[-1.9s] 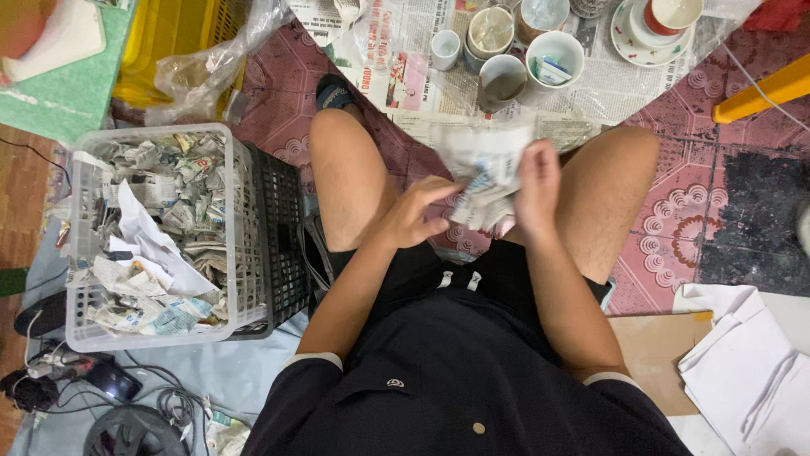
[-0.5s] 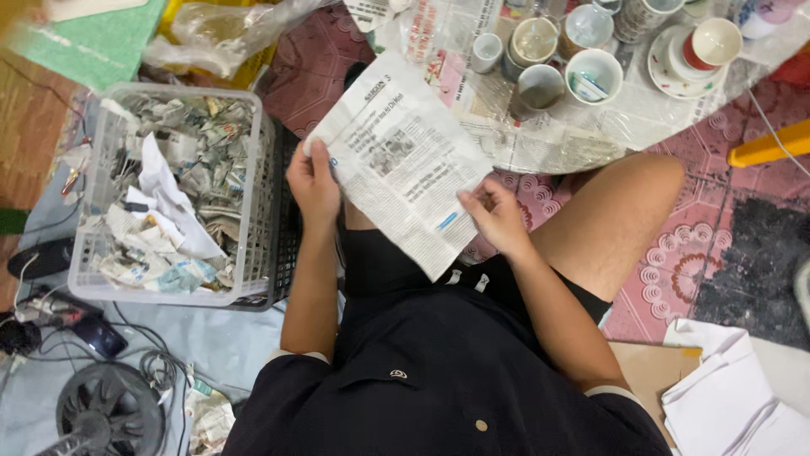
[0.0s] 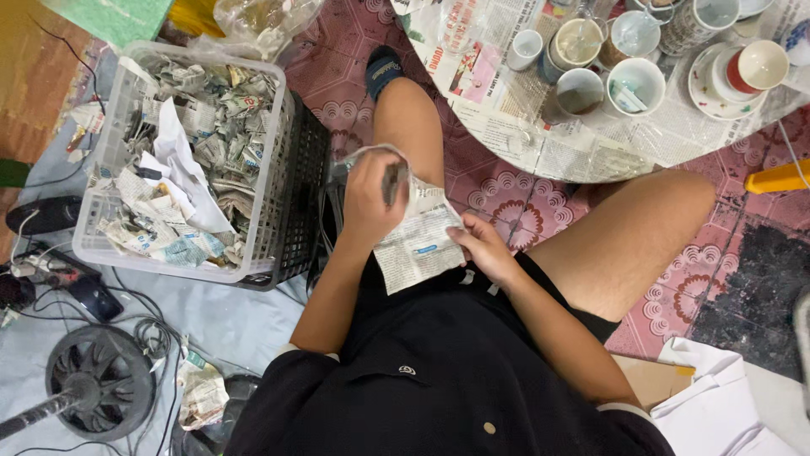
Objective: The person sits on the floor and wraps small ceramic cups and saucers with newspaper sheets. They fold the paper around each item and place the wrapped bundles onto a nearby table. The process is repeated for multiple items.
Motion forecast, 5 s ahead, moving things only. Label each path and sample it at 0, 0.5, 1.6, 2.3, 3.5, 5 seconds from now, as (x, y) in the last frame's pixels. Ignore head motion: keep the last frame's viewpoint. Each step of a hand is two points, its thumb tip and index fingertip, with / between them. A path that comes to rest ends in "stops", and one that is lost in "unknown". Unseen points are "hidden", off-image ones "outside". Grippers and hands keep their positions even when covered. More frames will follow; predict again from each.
newspaper sheet with blue headline: (411, 228) (427, 178) (431, 179) (420, 200) (431, 186) (413, 168)
clear drinking glass: hidden hidden (465, 20) (408, 119) (422, 115) (417, 118)
left hand: (406, 176)/(396, 164) (431, 177)/(433, 134) (446, 179)/(449, 132) (430, 184)/(423, 143) (417, 146)/(394, 85) (406, 150)/(397, 91)
right hand: (451, 230)/(447, 232) (462, 213)/(459, 206) (452, 46)/outside (417, 143)/(435, 83) (434, 147)/(433, 88) (453, 100)/(453, 91)

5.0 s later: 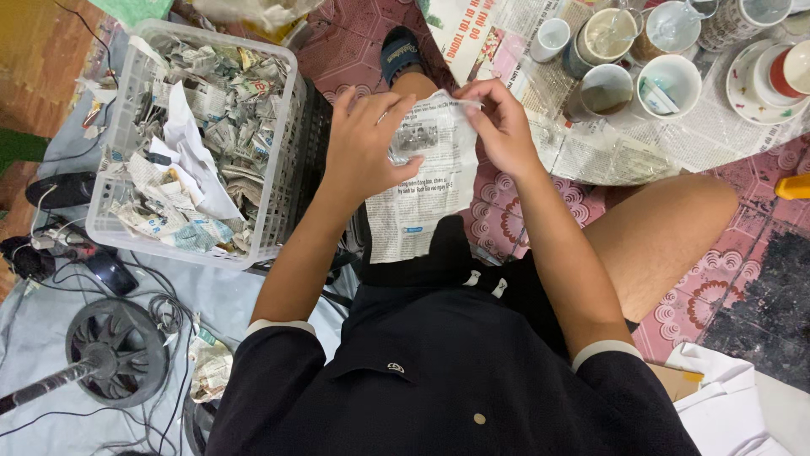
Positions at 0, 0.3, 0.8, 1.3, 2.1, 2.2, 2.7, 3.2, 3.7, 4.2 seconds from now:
newspaper sheet with blue headline: (424, 177) (420, 178) (412, 168) (400, 188) (404, 182) (404, 182) (410, 202) (409, 209) (409, 212) (400, 206)
clear drinking glass: (430, 127) (434, 137) (435, 154) hidden hidden hidden hidden hidden hidden hidden
left hand: (418, 160)/(412, 100) (413, 159)/(419, 111) (413, 175)/(410, 144) (404, 188)/(418, 145) (401, 204)/(405, 138) (404, 202)/(404, 139) (410, 220)/(404, 166) (407, 230)/(402, 183) (415, 242)/(398, 189) (411, 234)/(380, 185)
right hand: (468, 108)/(469, 98) (443, 143)/(455, 95) (431, 172)/(427, 129) (436, 185)/(421, 169) (423, 199)/(406, 150) (425, 197)/(404, 155) (424, 229)/(405, 177) (431, 239)/(417, 195) (437, 216)/(435, 204) (427, 213)/(420, 197)

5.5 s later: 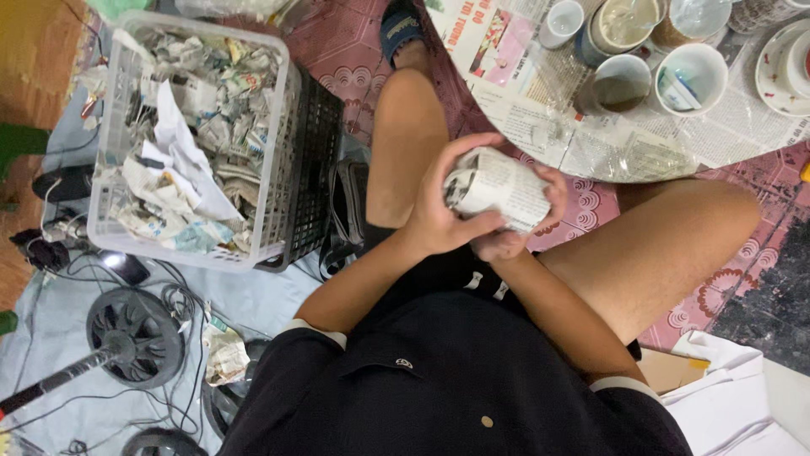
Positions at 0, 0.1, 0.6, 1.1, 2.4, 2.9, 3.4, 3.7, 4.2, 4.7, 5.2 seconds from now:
newspaper sheet with blue headline: (497, 190) (512, 158) outside outside outside stops
newspaper sheet with grey photos: hidden hidden hidden hidden (241, 168) (205, 169) (252, 128) (393, 160) (520, 145) (463, 197) (469, 179)
left hand: (500, 215)/(481, 138) (511, 181)/(499, 108) outside outside (242, 180)/(239, 176) (205, 172)/(205, 170) (264, 186)/(250, 175) (383, 202)/(387, 192) (479, 201)/(467, 200) (425, 164)/(424, 147) (404, 141)/(406, 123)
right hand: (516, 237)/(553, 189) (519, 198)/(563, 146) (494, 157)/(532, 111) (477, 163)/(495, 124) (321, 221)/(307, 199) (327, 217)/(313, 201) (351, 198)/(337, 166) (433, 171)/(429, 127) (534, 179)/(537, 148) (511, 189)/(529, 149) (496, 180)/(500, 164)

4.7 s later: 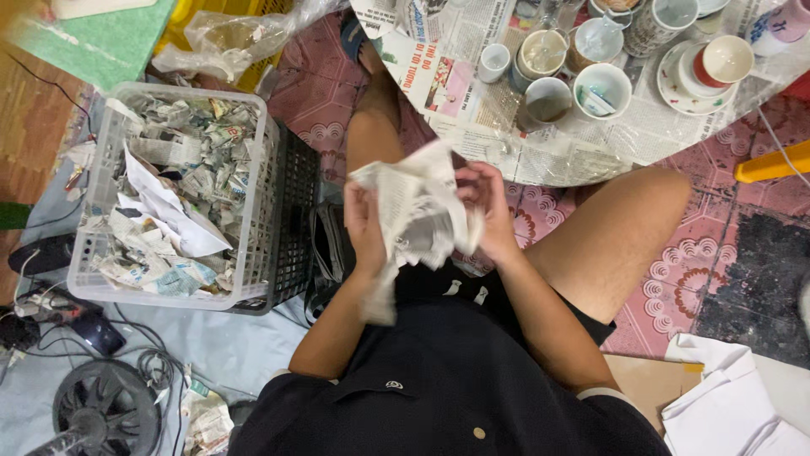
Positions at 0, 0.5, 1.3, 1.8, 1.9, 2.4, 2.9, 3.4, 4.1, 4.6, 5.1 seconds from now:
newspaper sheet with grey photos: (415, 218) (420, 202) (425, 203) (418, 207) (404, 212) (384, 240) (393, 247) (413, 231) (453, 230) (446, 221) (437, 222)
left hand: (377, 190)/(376, 176) (361, 173)/(364, 160) (438, 252)/(438, 206) (376, 192)/(383, 193) (337, 159)/(343, 160) (338, 149)/(331, 138) (382, 221)/(371, 190) (423, 219)/(412, 168) (438, 206)/(442, 163) (434, 199)/(438, 168) (417, 202)/(420, 178)
right hand: (457, 208)/(470, 173) (444, 202)/(446, 187) (476, 225)/(456, 189) (484, 227)/(485, 155) (457, 223)/(468, 161) (435, 226)/(435, 233) (440, 241)/(442, 237) (465, 216)/(463, 203) (514, 145)/(519, 121) (512, 139)/(514, 123) (521, 144)/(524, 128)

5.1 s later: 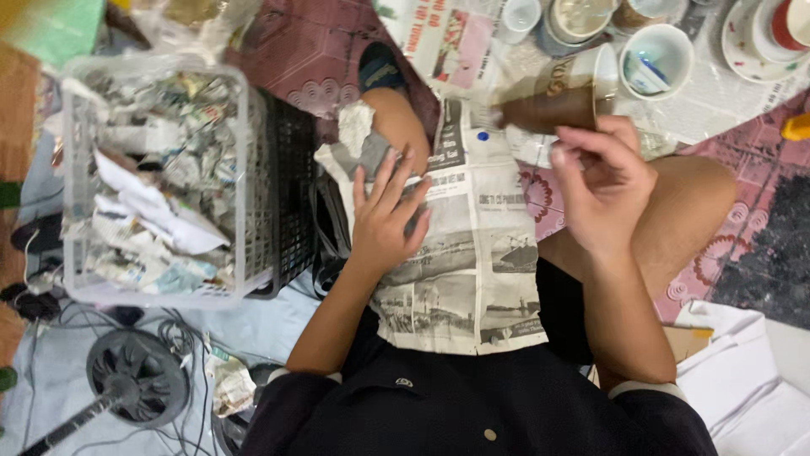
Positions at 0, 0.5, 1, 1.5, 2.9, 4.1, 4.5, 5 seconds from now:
newspaper sheet with grey photos: (449, 234) (420, 245) (432, 253) (435, 256) (445, 245) (428, 276) (427, 270) (419, 246)
brown ceramic mug: (563, 92) (381, 152) (370, 147) (380, 175) (397, 206) hidden hidden hidden
left hand: (426, 211)/(429, 184) (337, 184)/(319, 159) (355, 166)/(354, 147) (361, 197)/(353, 159) (384, 231)/(372, 217) (406, 267)/(389, 202) (406, 262)/(397, 206) (394, 244)/(392, 215)
right hand: (552, 152)/(557, 133) (411, 211)/(414, 206) (424, 206)/(427, 184) (469, 161)/(468, 145) (439, 133)/(438, 111) (416, 259)/(412, 230) (418, 247)/(407, 203) (430, 251)/(420, 194)

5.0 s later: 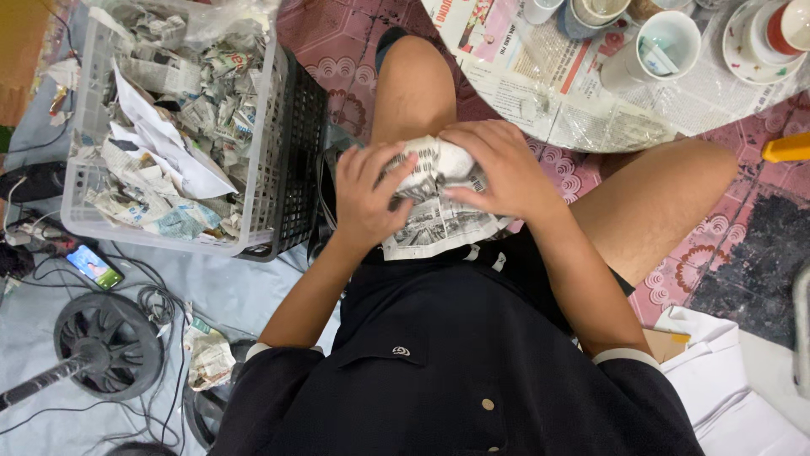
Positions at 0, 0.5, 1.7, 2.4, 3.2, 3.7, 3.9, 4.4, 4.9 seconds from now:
newspaper sheet with grey photos: (437, 193) (432, 212) (421, 262) (429, 254) (436, 189) (529, 123) (565, 77) outside outside
left hand: (410, 196)/(415, 159) (408, 228)/(412, 214) (410, 283)/(414, 244) (432, 285)/(426, 222) (449, 233)/(441, 148) (516, 162)/(536, 77) (556, 100)/(560, 25) outside outside
right hand: (447, 197)/(445, 137) (483, 200)/(475, 181) (452, 278)/(441, 263) (448, 248)/(450, 223) (464, 251)/(459, 196) (519, 156)/(552, 77) (602, 95)/(584, 57) (612, 62)/(596, 26) (588, 67)/(568, 43)

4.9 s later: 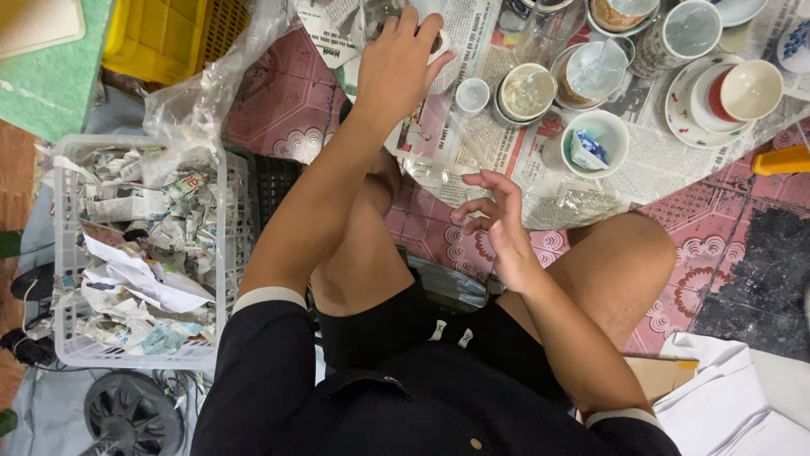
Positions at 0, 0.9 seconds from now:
newspaper sheet with grey photos: (430, 61) (374, 134)
left hand: (451, 57)/(435, 23) (398, 142)/(388, 101)
right hand: (498, 226)/(485, 174) outside

